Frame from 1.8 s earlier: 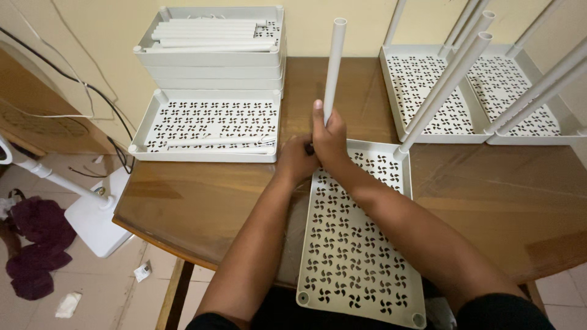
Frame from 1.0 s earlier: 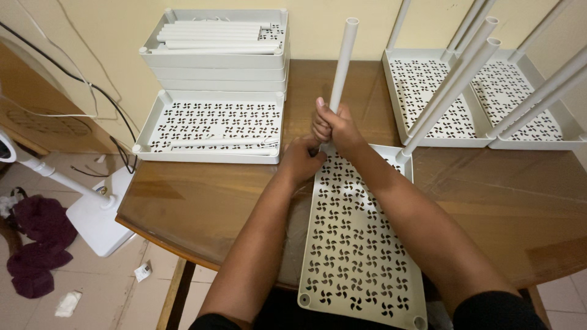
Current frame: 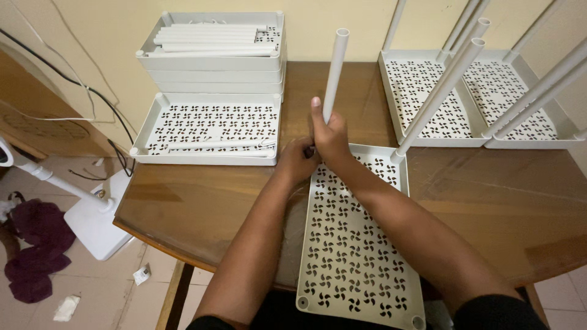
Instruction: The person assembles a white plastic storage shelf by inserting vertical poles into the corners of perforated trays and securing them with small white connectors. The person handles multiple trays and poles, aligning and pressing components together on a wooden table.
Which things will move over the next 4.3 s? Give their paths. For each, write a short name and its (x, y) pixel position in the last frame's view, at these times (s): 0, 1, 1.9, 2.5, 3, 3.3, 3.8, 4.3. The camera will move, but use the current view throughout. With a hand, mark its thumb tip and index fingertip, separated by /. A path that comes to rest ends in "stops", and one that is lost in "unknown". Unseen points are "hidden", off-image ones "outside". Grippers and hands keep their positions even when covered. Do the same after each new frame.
white plastic pole: (329, 96) (331, 98) (343, 94) (329, 100) (268, 77) (256, 81) (244, 107) (249, 115)
left hand: (320, 153)/(318, 149) (318, 154)/(319, 145) (319, 157)/(318, 145) (319, 145)/(324, 128) (311, 127)/(307, 119) (300, 123)/(292, 115) (288, 124)/(289, 121) (317, 159)/(319, 150)
right hand: (316, 101)/(320, 129) (314, 104)/(320, 125) (320, 103)/(322, 124) (310, 110)/(310, 122) (295, 120)/(297, 112) (304, 116)/(298, 115) (300, 126)/(297, 125) (300, 122)/(299, 113)

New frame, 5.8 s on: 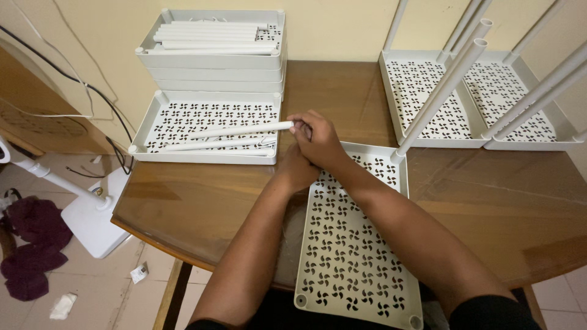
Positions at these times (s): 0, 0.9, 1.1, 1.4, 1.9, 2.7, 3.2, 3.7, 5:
white plastic pole: (244, 129) (237, 131) (229, 132) (216, 130) (224, 121) stops
white plastic pole: (437, 104) (437, 104) (437, 104) (437, 104) (437, 104) (437, 104) (379, 81) (379, 83) (386, 84)
white perforated plastic tray: (357, 227) (357, 226) (357, 226) (357, 226) (356, 228) (354, 217) (341, 213) (340, 213) (337, 216)
left hand: (318, 162)/(318, 139) (320, 161)/(319, 136) (319, 161)/(318, 142) (320, 161)/(320, 137) (319, 160)/(322, 142) (307, 157)/(320, 136) (342, 181)/(342, 144) (341, 182)/(336, 148) (339, 180)/(342, 152)
right hand: (293, 128)/(290, 117) (291, 133)/(285, 122) (289, 134)/(281, 125) (286, 139)/(273, 129) (288, 136)/(282, 133) (401, 60)/(397, 50) (363, 87)/(360, 89) (360, 93)/(360, 119) (367, 98)/(378, 123)

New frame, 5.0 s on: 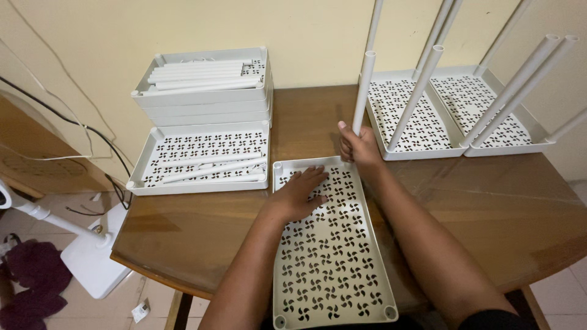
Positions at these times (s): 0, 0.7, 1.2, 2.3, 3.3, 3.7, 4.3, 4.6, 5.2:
left hand: (326, 200)/(326, 173) (324, 200)/(324, 173) (324, 201)/(324, 174) (324, 200)/(324, 173) (325, 204)/(326, 174) (327, 206)/(328, 176) (326, 201)/(326, 171) (327, 201)/(326, 173) (330, 220)/(327, 175)
right hand: (343, 123)/(355, 144) (342, 123)/(341, 139) (340, 120)/(354, 142) (345, 118)/(344, 132) (346, 119)/(355, 139) (351, 115)/(362, 145) (347, 113)/(351, 134) (353, 115)/(348, 134) (342, 119)/(347, 136)

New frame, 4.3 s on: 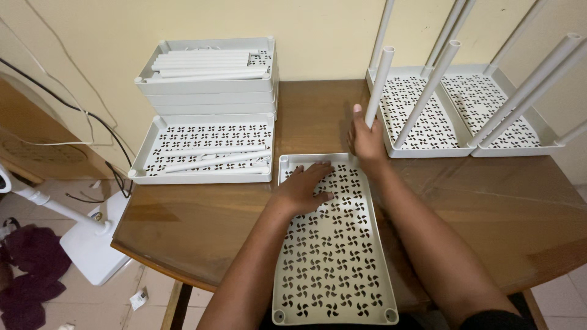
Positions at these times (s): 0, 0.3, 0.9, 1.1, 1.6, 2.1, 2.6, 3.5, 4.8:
left hand: (331, 197)/(332, 167) (333, 197)/(332, 169) (335, 216)/(333, 171) (336, 222)/(336, 175) (333, 206)/(336, 175) (334, 205)/(336, 175) (337, 206)/(337, 176) (336, 223)/(339, 176) (339, 220)/(341, 175)
right hand: (357, 108)/(359, 130) (362, 110)/(356, 129) (351, 114)/(355, 132) (353, 113)/(357, 138) (348, 116)/(365, 139) (356, 109)/(357, 130) (362, 110)/(355, 131) (354, 114)/(359, 143) (360, 116)/(355, 116)

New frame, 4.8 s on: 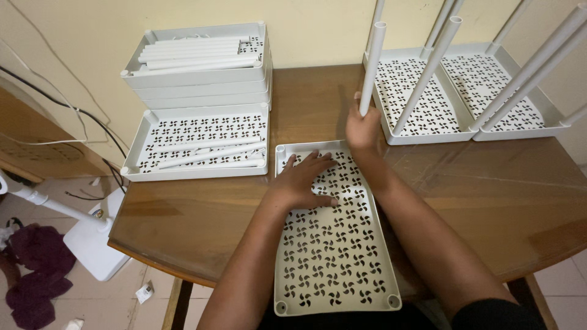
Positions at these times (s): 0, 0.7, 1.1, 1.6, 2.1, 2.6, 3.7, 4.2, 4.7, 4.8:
left hand: (335, 209)/(336, 163) (335, 209)/(335, 164) (335, 208)/(335, 163) (336, 210)/(335, 164) (335, 209)/(335, 163) (334, 209)/(335, 163) (333, 192)/(333, 163) (348, 180)/(334, 134) (347, 180)/(342, 134) (344, 179)/(342, 136)
right hand: (354, 102)/(350, 101) (364, 94)/(348, 116) (374, 90)/(356, 115) (371, 100)/(360, 127) (355, 98)/(359, 123) (355, 98)/(353, 121) (350, 98)/(353, 118) (351, 97)/(350, 118) (355, 92)/(360, 114) (354, 92)/(366, 118)

